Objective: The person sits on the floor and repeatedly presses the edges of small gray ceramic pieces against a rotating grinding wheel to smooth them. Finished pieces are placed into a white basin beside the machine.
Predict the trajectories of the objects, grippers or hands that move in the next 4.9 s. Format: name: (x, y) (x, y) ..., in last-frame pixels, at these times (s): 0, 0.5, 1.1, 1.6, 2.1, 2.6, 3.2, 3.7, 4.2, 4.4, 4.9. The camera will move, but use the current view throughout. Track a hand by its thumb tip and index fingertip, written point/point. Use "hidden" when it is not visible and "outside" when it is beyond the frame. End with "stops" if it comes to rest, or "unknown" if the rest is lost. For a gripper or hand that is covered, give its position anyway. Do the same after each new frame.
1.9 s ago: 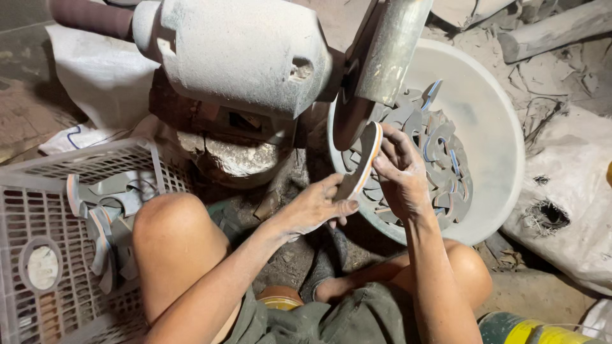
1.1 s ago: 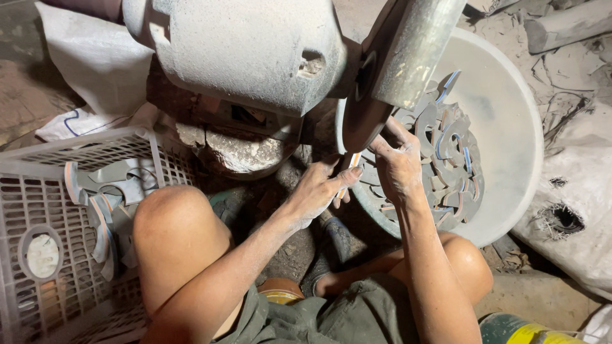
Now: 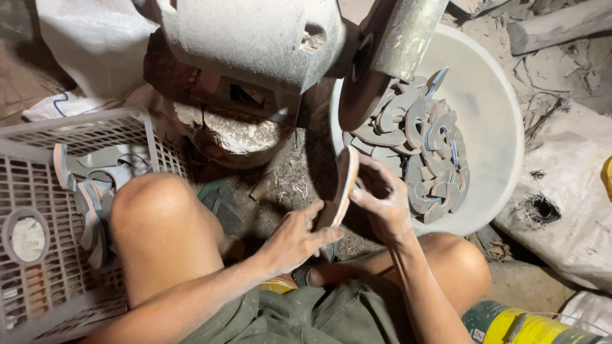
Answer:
curved gray ceramic piece: (343, 186) (361, 158) (354, 140) (350, 156) (354, 176) (351, 160) (376, 183) (368, 130) (359, 142) (357, 144) (355, 148)
left hand: (342, 231)/(323, 201) (360, 187)/(347, 171) (358, 149)/(354, 162) (344, 186)/(325, 168) (346, 214)/(327, 184) (342, 196)/(327, 173) (343, 191)/(348, 186) (369, 179)/(363, 165) (366, 167)/(365, 159) (364, 164)/(366, 157) (359, 169)/(360, 169)
right hand: (354, 194)/(356, 157) (375, 153)/(376, 125) (370, 119)/(369, 105) (355, 153)/(359, 129) (366, 188)/(372, 147) (356, 166)/(364, 134) (393, 184)/(399, 157) (371, 137)/(378, 117) (366, 127)/(373, 103) (366, 124)/(373, 99) (359, 130)/(363, 111)

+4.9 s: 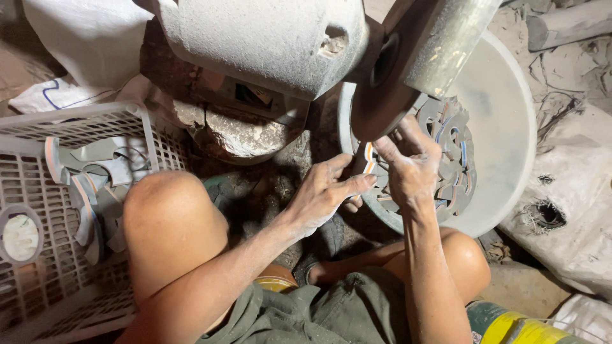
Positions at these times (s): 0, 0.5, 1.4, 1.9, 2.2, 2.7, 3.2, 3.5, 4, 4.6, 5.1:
curved gray ceramic piece: (366, 158) (343, 181) (349, 164) (351, 177) (361, 142) (341, 164) (127, 158) (94, 171) stops
curved gray ceramic piece: hidden hidden hidden hidden hidden hidden hidden hidden (417, 130) (372, 150) (358, 148)
left hand: (371, 182)/(369, 179) (345, 239)/(336, 212) (351, 205)/(332, 183) (349, 234)/(331, 210) (375, 201)/(366, 193) (358, 202)/(350, 201) (227, 242)/(251, 149) (279, 247)/(345, 202) (351, 205)/(338, 179) (372, 185)/(363, 162) (365, 162)/(359, 171)
right hand: (372, 139)/(376, 118) (350, 199)/(350, 189) (360, 156)/(363, 139) (376, 195)/(384, 163) (388, 155)/(395, 123) (365, 152)/(368, 130) (409, 136)/(409, 127) (382, 151)/(386, 130) (388, 157)/(406, 136) (392, 144)/(393, 117) (378, 126)/(380, 97)

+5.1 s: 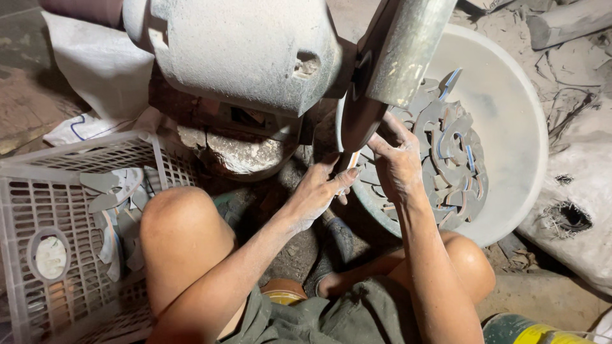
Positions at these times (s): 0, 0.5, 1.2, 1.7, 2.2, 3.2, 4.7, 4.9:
curved gray ceramic piece: (351, 159) (351, 159) (348, 196) (369, 174) (353, 159) (360, 194) (364, 163) (355, 170)
left hand: (357, 172)/(356, 181) (357, 168)/(355, 179) (338, 251)/(333, 218) (359, 212)/(347, 190) (360, 170)/(351, 185) (343, 233)/(328, 197) (358, 180)/(363, 175) (350, 193)/(353, 188)
right hand: (367, 136)/(369, 108) (365, 134)/(366, 106) (354, 218)/(356, 172) (375, 176)/(375, 139) (368, 135)/(367, 118) (373, 211)/(378, 175) (361, 142)/(366, 114) (353, 155)/(357, 130)

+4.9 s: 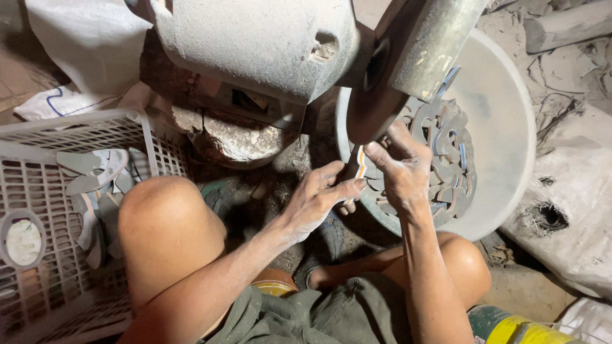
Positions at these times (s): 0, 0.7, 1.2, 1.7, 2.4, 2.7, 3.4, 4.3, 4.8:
curved gray ceramic piece: (356, 162) (354, 172) (354, 163) (345, 180) (185, 144) (76, 184) (136, 162) stops
curved gray ceramic piece: hidden hidden hidden hidden hidden hidden (402, 136) (367, 146) (358, 147)
left hand: (360, 186)/(360, 180) (349, 229)/(339, 212) (354, 195)/(336, 172) (340, 241)/(329, 223) (272, 204)/(293, 155) (188, 238)/(237, 180) (327, 213)/(318, 196) (369, 175)/(357, 157) (369, 159)/(363, 158)
right hand: (364, 148)/(369, 122) (377, 184)/(378, 161) (369, 142)/(373, 119) (370, 194)/(376, 165) (423, 152)/(427, 136) (391, 142)/(394, 136) (399, 150)/(407, 135) (388, 137)/(389, 108) (378, 122)/(379, 96)

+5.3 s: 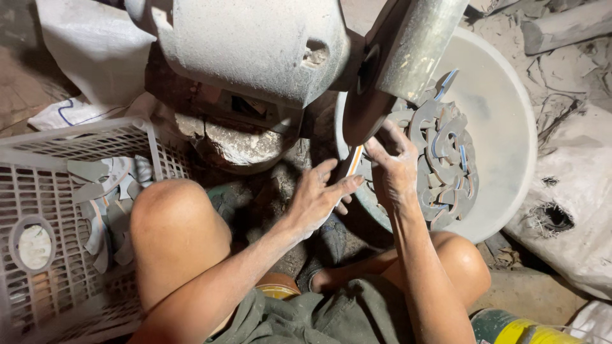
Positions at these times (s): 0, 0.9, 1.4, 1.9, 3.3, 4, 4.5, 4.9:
curved gray ceramic piece: (353, 162) (365, 156) (355, 154) (347, 187) (377, 138) (362, 156) (349, 174) (349, 185)
left hand: (358, 182)/(335, 161) (367, 180)/(355, 173) (361, 167)/(356, 172) (342, 234)/(325, 200) (377, 190)/(369, 162) (367, 173)/(372, 168) (347, 202)/(347, 195) (349, 238)/(341, 217)
right hand: (366, 142)/(369, 120) (381, 146)/(379, 123) (369, 132)/(372, 121) (353, 200)/(361, 164) (379, 151)/(392, 120) (369, 136)/(378, 108) (354, 170)/(358, 148) (365, 195)/(362, 176)

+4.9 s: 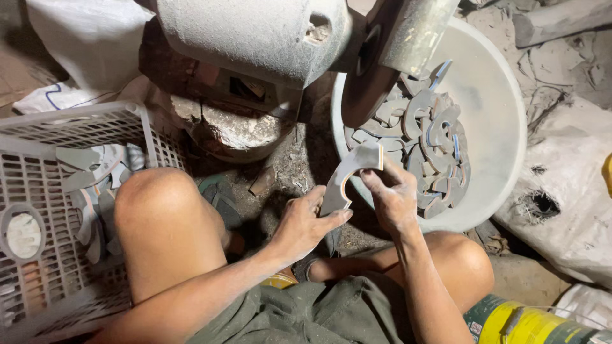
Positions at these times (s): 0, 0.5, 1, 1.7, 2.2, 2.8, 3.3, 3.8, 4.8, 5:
curved gray ceramic piece: (348, 167) (350, 149) (344, 165) (362, 135) (354, 139) (362, 129) (346, 153) (349, 170) hidden hidden
left hand: (348, 219)/(340, 200) (353, 170)/(338, 156) (344, 212)/(340, 204) (369, 160)/(364, 144) (360, 162)/(361, 163) (365, 169)/(362, 162) (347, 173)/(328, 162) (342, 216)/(333, 193) (345, 237)/(342, 229) (345, 196)/(335, 179)
right hand: (364, 176)/(361, 158) (362, 123)/(364, 109) (364, 169)/(371, 141) (376, 119)/(387, 86) (366, 119)/(376, 94) (378, 127)/(385, 100) (357, 130)/(360, 111) (375, 176)/(374, 146) (346, 120)/(350, 113) (352, 115)/(357, 109)

